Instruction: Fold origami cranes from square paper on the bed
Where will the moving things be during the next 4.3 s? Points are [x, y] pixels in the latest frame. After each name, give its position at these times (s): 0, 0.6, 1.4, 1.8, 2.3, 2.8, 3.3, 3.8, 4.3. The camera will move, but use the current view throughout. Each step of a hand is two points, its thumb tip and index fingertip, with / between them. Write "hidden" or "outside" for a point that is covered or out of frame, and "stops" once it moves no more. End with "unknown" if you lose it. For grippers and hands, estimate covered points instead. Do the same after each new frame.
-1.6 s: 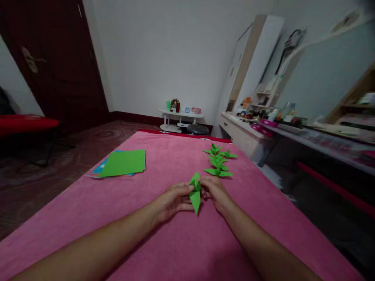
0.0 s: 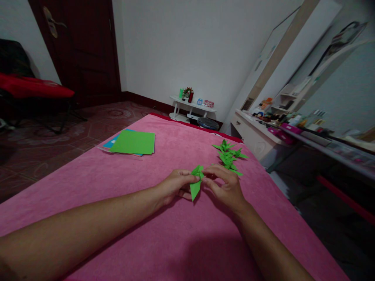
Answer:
green origami crane: [196, 182] [194, 185] [194, 185] [194, 185] [195, 183] [192, 186] [206, 169] [203, 169] [202, 171]
left hand: [200, 179]/[201, 181] [203, 181]/[197, 166] [201, 181]/[199, 186] [201, 181]/[200, 183] [201, 178]/[200, 183] [199, 179]/[202, 180] [203, 178]/[199, 164] [197, 172]/[192, 178] [193, 168]/[191, 166]
right hand: [204, 179]/[203, 175] [203, 178]/[201, 180] [206, 181]/[199, 181] [208, 184]/[198, 181] [207, 184]/[201, 180] [202, 178]/[202, 181] [212, 173]/[213, 177] [221, 165]/[217, 164] [213, 171]/[213, 175]

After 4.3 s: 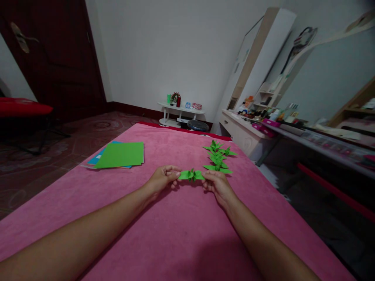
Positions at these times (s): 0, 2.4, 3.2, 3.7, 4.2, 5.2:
green origami crane: [192, 176] [229, 156] stops
left hand: [183, 174]/[181, 171] [189, 178]/[188, 182] [133, 167]/[133, 158] [134, 152]/[131, 154] [126, 152]/[119, 158] [118, 161]/[118, 160]

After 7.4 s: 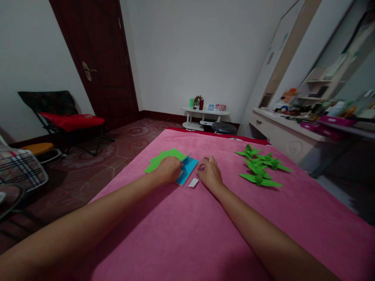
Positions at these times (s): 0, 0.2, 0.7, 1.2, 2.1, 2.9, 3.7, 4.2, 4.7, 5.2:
stack of green and blue paper: [171, 162] [170, 162] [174, 163] [175, 163] [178, 165] [176, 163] [176, 162] [178, 161] stops
left hand: [181, 171]/[180, 171] [189, 181]/[179, 174] [183, 168]/[178, 171] [182, 168]/[178, 171] [180, 169]/[178, 174] [181, 171]/[178, 175] [187, 179]/[183, 179] [185, 178]/[183, 180] [183, 177]/[182, 180] [182, 177]/[182, 181]
right hand: [200, 172]/[198, 168] [197, 178]/[195, 177] [195, 179]/[190, 179] [189, 170]/[190, 178] [190, 180]/[188, 177] [186, 182]/[184, 182] [190, 181]/[186, 182] [190, 179]/[186, 179] [187, 182]/[184, 182] [188, 181]/[185, 180]

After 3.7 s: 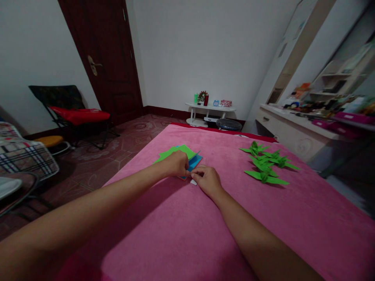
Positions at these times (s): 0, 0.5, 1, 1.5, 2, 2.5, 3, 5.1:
left hand: [191, 173]/[187, 173] [189, 171]/[186, 173] [187, 171]/[186, 174] [186, 171]/[186, 175] [185, 170]/[187, 173] [185, 169]/[187, 172] [184, 169]/[185, 173] [189, 174]/[188, 175]
right hand: [194, 175]/[190, 176] [194, 173]/[189, 173] [191, 176]/[188, 175] [192, 175]/[189, 174] [192, 173]/[190, 175] [192, 171]/[193, 172] [193, 171]/[192, 172] [238, 203]/[234, 200]

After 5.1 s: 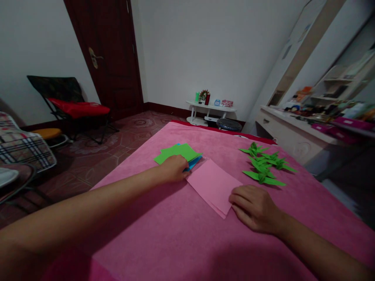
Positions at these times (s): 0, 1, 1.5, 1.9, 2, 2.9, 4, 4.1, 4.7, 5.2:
stack of pink paper: [213, 186] [224, 187] [232, 174] [222, 153] [212, 150] [179, 158] [177, 155] [175, 154] stops
pink paper sheet: hidden hidden hidden hidden hidden hidden [178, 149] [179, 151] [223, 218] [223, 197]
left hand: [188, 172]/[187, 173] [184, 172]/[184, 169] [176, 162]/[175, 165] [179, 170]/[180, 170] [182, 179]/[184, 174] [161, 162]/[161, 159] [163, 152]/[161, 146] [161, 150]/[160, 142] [202, 251]/[222, 225] [205, 196]/[192, 202]
right hand: [235, 202]/[231, 199] [234, 187]/[234, 177] [244, 172]/[243, 167] [229, 153]/[231, 150] [216, 146]/[219, 144] [196, 158]/[200, 152] [191, 160]/[190, 163] [195, 160]/[193, 162] [261, 248]/[253, 259] [245, 206]/[248, 209]

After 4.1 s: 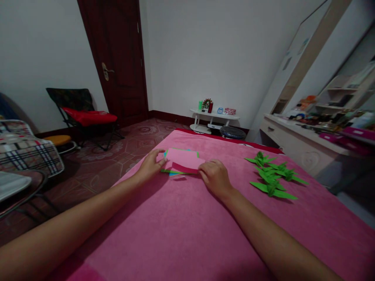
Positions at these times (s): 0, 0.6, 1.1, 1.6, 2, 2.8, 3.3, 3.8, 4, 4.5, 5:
pink paper sheet: [185, 160] [234, 234] [232, 210] [231, 197] [231, 198] [222, 207] [220, 193] [218, 192] [219, 190] [222, 188] [223, 186]
left hand: [168, 159]/[166, 151] [213, 271]/[233, 242] [213, 209]/[199, 214] [217, 195]/[211, 195] [220, 201]/[218, 203] [210, 205]/[205, 191] [211, 190]/[205, 177] [212, 194]/[207, 180] [210, 193]/[204, 175] [211, 191]/[205, 178] [209, 188]/[201, 176]
right hand: [201, 170]/[200, 172] [276, 270]/outside [256, 221]/[259, 224] [250, 201]/[257, 207] [251, 224]/[246, 214] [242, 216]/[243, 202] [235, 187]/[236, 186] [235, 188]/[232, 190] [236, 188]/[233, 189] [239, 185]/[236, 191] [243, 184]/[240, 192]

